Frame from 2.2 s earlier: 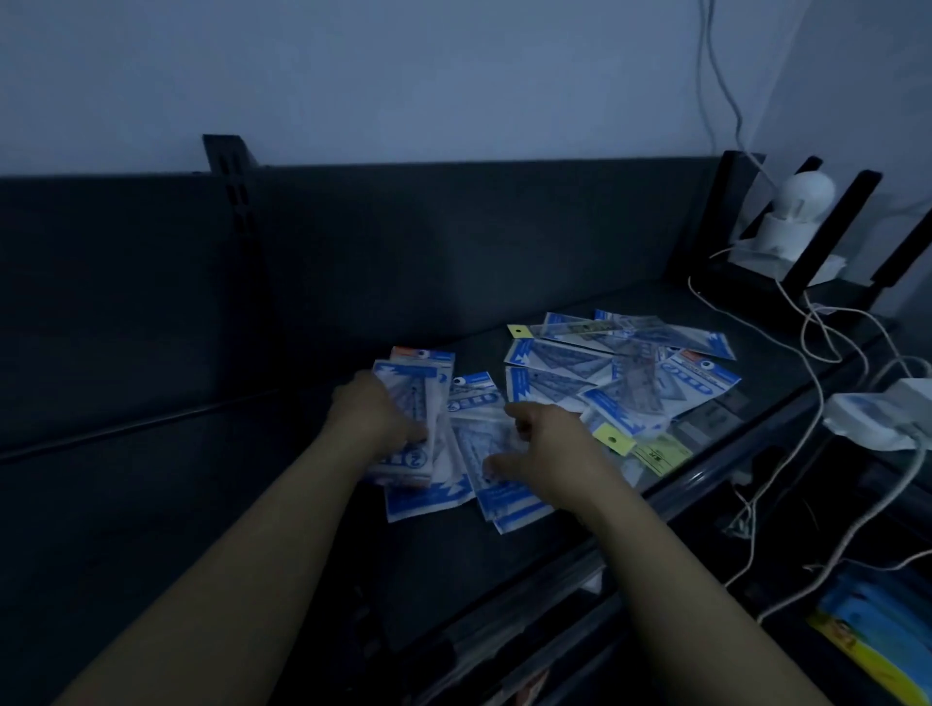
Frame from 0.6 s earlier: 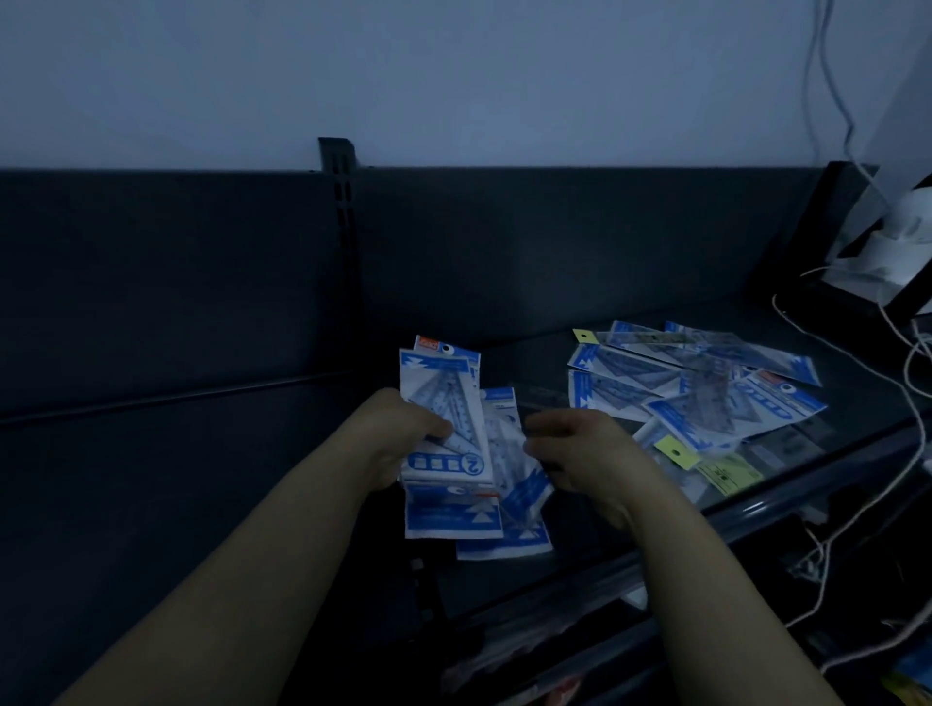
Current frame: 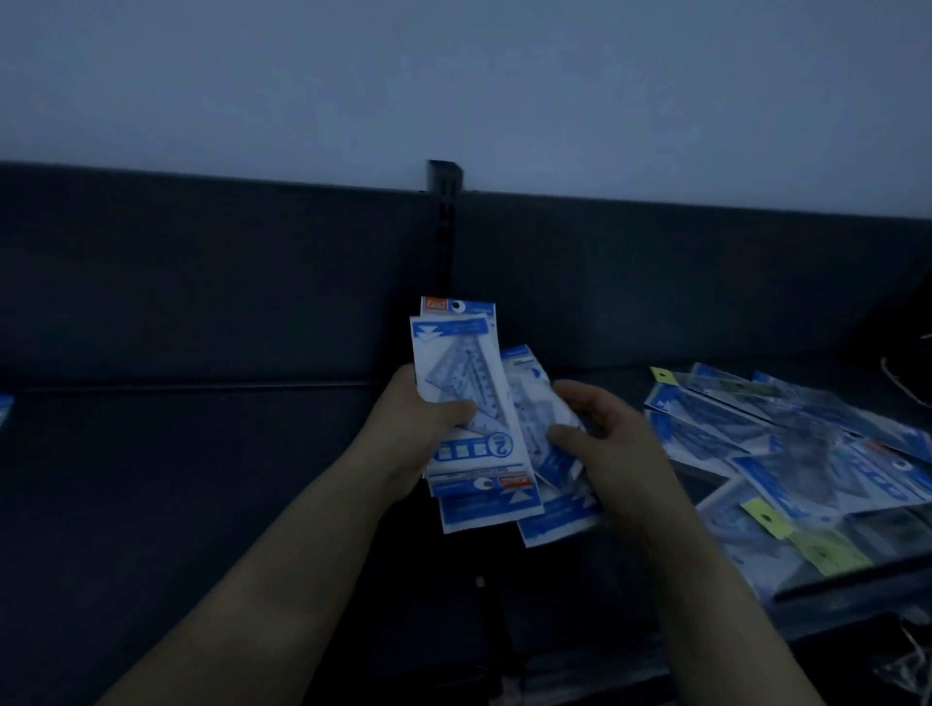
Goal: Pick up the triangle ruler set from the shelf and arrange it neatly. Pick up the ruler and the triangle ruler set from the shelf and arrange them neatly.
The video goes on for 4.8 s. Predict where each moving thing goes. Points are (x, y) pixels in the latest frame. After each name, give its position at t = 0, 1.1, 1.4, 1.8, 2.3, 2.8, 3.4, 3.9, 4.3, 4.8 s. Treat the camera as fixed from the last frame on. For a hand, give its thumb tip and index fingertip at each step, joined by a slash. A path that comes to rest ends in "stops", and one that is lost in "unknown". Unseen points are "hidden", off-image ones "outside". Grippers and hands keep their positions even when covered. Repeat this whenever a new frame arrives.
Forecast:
bunch of blue triangle ruler packs: (488, 425) outside outside outside outside hidden hidden hidden hidden hidden
bunch of clear rulers with yellow tags: (808, 502) (808, 502) (808, 502) (808, 502) (808, 502) (808, 502) (808, 502) (757, 379) (721, 364) (674, 411)
left hand: (475, 404)/(464, 379) outside outside outside (286, 455)/(308, 413) (623, 467)/(608, 448) (680, 406)/(670, 401) (712, 387)/(698, 379) (666, 383)/(654, 399) (649, 456)/(628, 422)
right hand: (552, 422)/(553, 386) outside outside outside/(32, 400) (372, 475)/(402, 419) (767, 508)/(769, 478) (767, 462)/(773, 458) (782, 460)/(782, 437) (758, 461)/(773, 449) (726, 473)/(750, 456)

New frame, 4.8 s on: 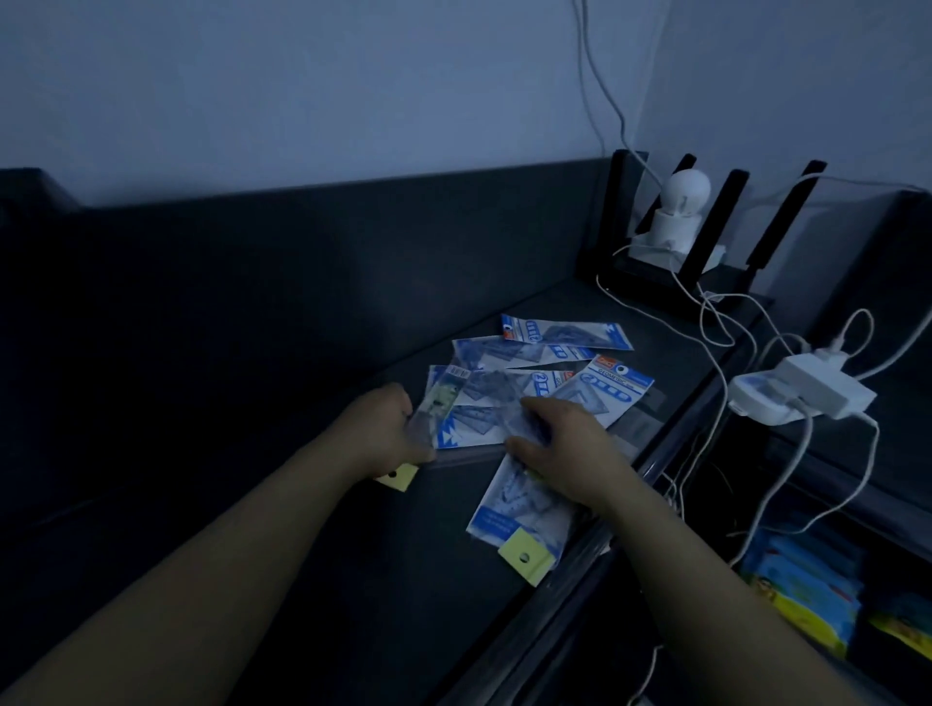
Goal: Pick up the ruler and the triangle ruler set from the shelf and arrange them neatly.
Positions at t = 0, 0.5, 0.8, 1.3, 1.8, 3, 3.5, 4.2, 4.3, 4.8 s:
bunch of clear rulers with yellow tags: (434, 410) (423, 444) (366, 434) (403, 484) (425, 502) (492, 440) (499, 435) (527, 420) (523, 411) (383, 461)
left hand: (439, 450)/(412, 422) (423, 507)/(401, 492) (399, 473)/(382, 488) (483, 491)/(421, 417) (473, 527)/(422, 425) (515, 413)/(505, 384) (508, 410)/(499, 379) (533, 443)/(509, 432) (529, 423)/(508, 427) (393, 460)/(371, 466)
right hand: (507, 437)/(523, 409) (525, 445)/(524, 452) (506, 480)/(499, 498) (592, 493)/(542, 484) (556, 498)/(503, 485) (632, 426)/(621, 426) (576, 402)/(586, 411) (587, 449)/(620, 449) (598, 439)/(621, 445) (533, 450)/(539, 475)

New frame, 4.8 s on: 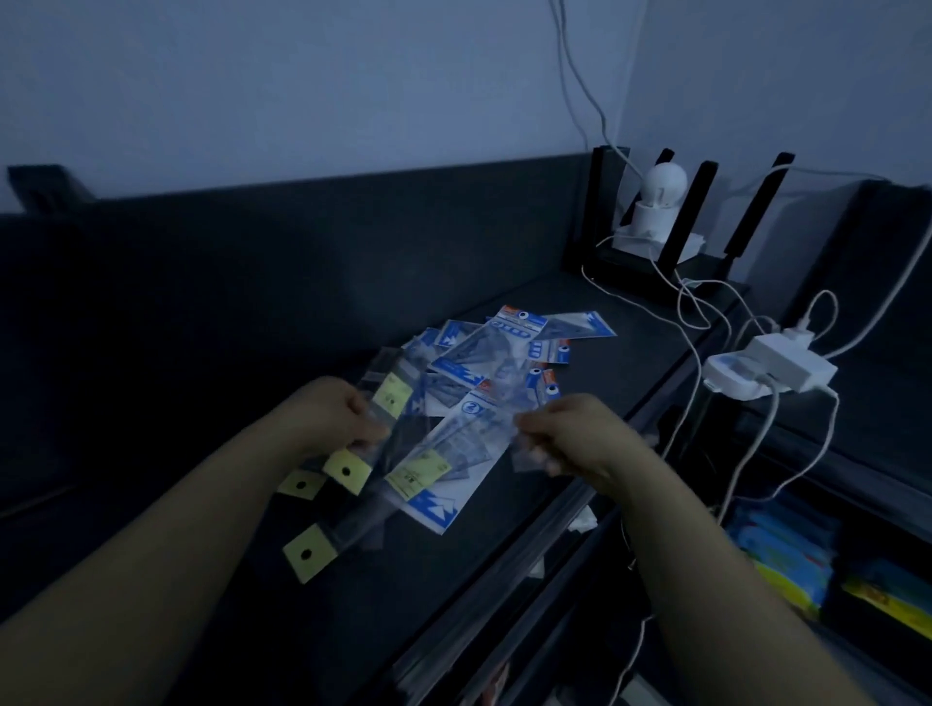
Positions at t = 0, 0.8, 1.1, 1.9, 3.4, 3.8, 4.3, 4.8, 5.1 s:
bunch of clear rulers with yellow tags: (376, 422) (385, 462) (366, 456) (345, 467) (330, 468) (349, 460) (160, 574) outside hidden
left hand: (387, 432)/(367, 438) (413, 455)/(343, 420) (396, 451)/(334, 413) (371, 452)/(334, 440) (326, 468)/(319, 450) (348, 446)/(340, 441) (100, 556)/(99, 553) unknown
right hand: (515, 419)/(520, 441) (448, 442)/(429, 448) (452, 439)/(438, 413) (436, 431)/(414, 427) (421, 472)/(428, 455) (367, 449)/(366, 434) (153, 578)/(148, 518) unknown

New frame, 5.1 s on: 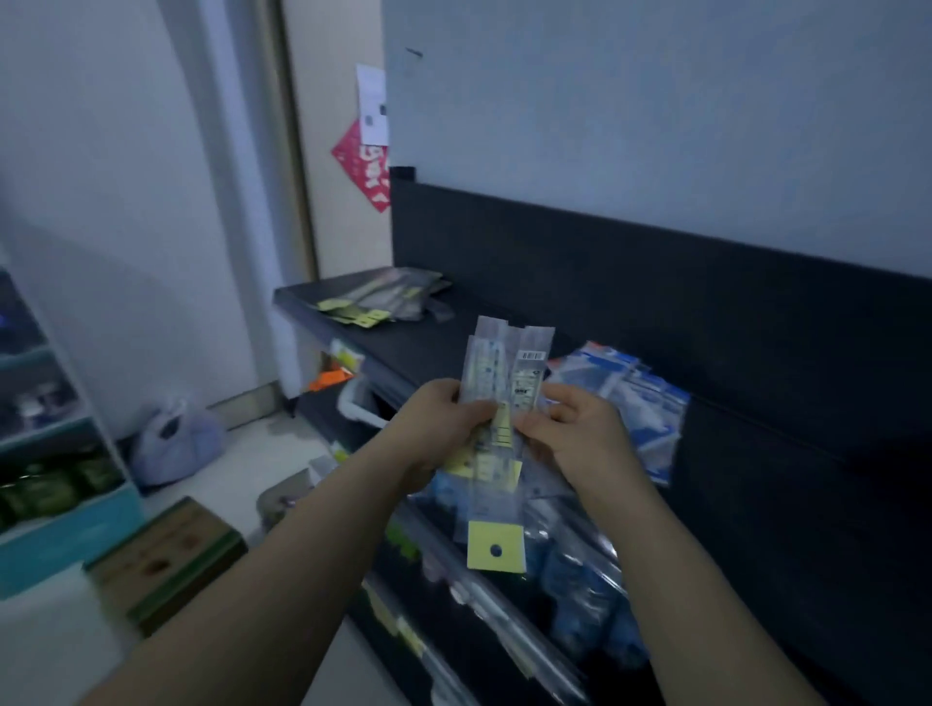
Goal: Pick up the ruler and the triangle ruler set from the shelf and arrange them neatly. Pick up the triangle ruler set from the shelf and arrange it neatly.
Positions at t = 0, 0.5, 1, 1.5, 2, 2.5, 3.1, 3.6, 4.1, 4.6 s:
bunch of clear rulers with yellow tags: (499, 429) (397, 353) (394, 310) (400, 316) (396, 307) (396, 307) hidden hidden hidden hidden
left hand: (493, 401)/(491, 416) (378, 317)/(376, 329) (379, 275)/(375, 282) (384, 282)/(377, 272) (401, 285)/(410, 283) (485, 340)/(497, 340) (872, 606)/(902, 590) outside outside outside
right hand: (515, 413)/(530, 390) (392, 330)/(410, 318) (395, 287)/(408, 274) (396, 295)/(410, 298) (418, 292)/(438, 281) (512, 354)/(541, 339) (917, 674)/outside outside unknown

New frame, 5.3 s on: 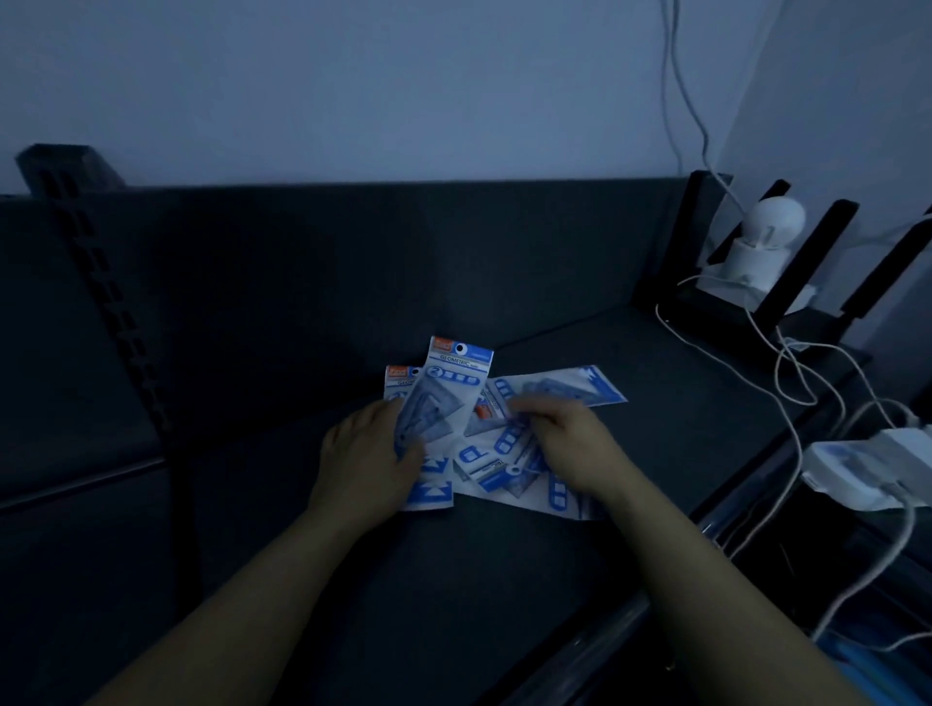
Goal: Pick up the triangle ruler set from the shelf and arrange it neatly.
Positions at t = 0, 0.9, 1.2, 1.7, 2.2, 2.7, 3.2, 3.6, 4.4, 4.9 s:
bunch of blue triangle ruler packs: (434, 422) (450, 434) (463, 439) (444, 457) (450, 479) (403, 456) (37, 525) hidden hidden hidden
left hand: (417, 434)/(409, 407) (446, 452)/(425, 421) (471, 437)/(423, 414) (459, 459)/(401, 404) (455, 477)/(441, 439) (411, 438)/(394, 395) (49, 500)/(30, 457) outside unknown
right hand: (542, 416)/(506, 410) (551, 457)/(559, 454) (542, 492)/(552, 431) (559, 465)/(554, 437) (549, 455)/(552, 416) (465, 414)/(533, 333) (164, 434)/(286, 340) outside unknown

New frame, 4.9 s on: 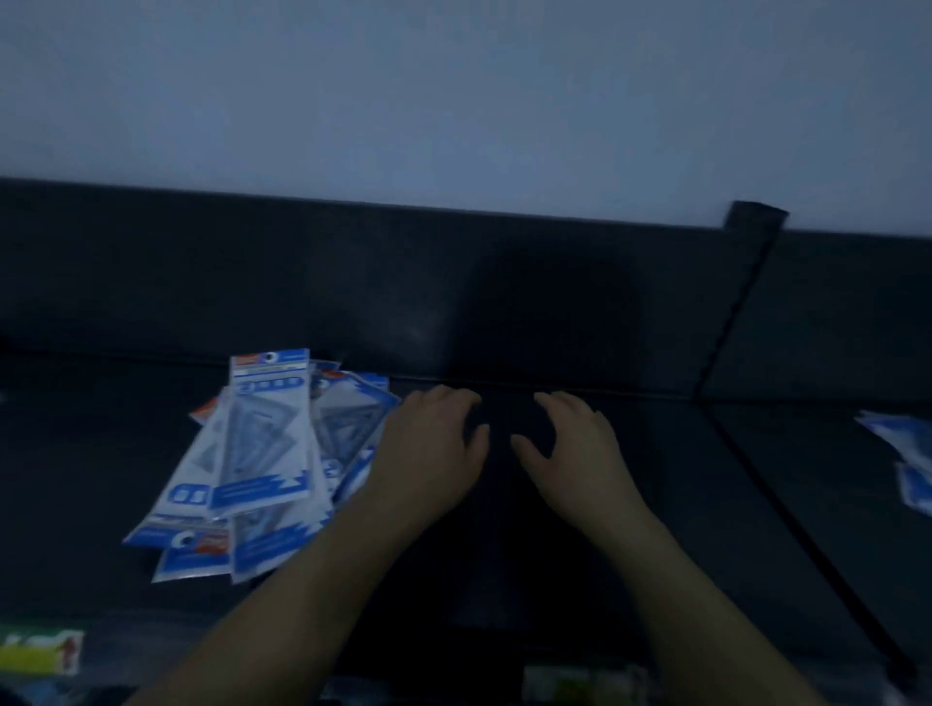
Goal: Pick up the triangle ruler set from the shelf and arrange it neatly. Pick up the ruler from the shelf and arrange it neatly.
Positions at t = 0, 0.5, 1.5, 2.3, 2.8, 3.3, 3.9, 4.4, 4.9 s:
bunch of blue triangle ruler packs: (906, 454) (906, 454) outside outside (925, 501) (628, 439) (298, 430) (291, 430) (311, 444)
left hand: (488, 425)/(476, 402) (841, 466)/(814, 435) outside/(876, 437) outside outside (653, 452)/(642, 435) (295, 435)/(256, 407) (286, 426)/(247, 409) (225, 395)/(197, 377)
right hand: (511, 429)/(535, 384) (906, 499)/(921, 472) outside outside outside (684, 445)/(676, 425) (343, 442)/(336, 398) (307, 423)/(327, 411) (300, 399)/(333, 352)

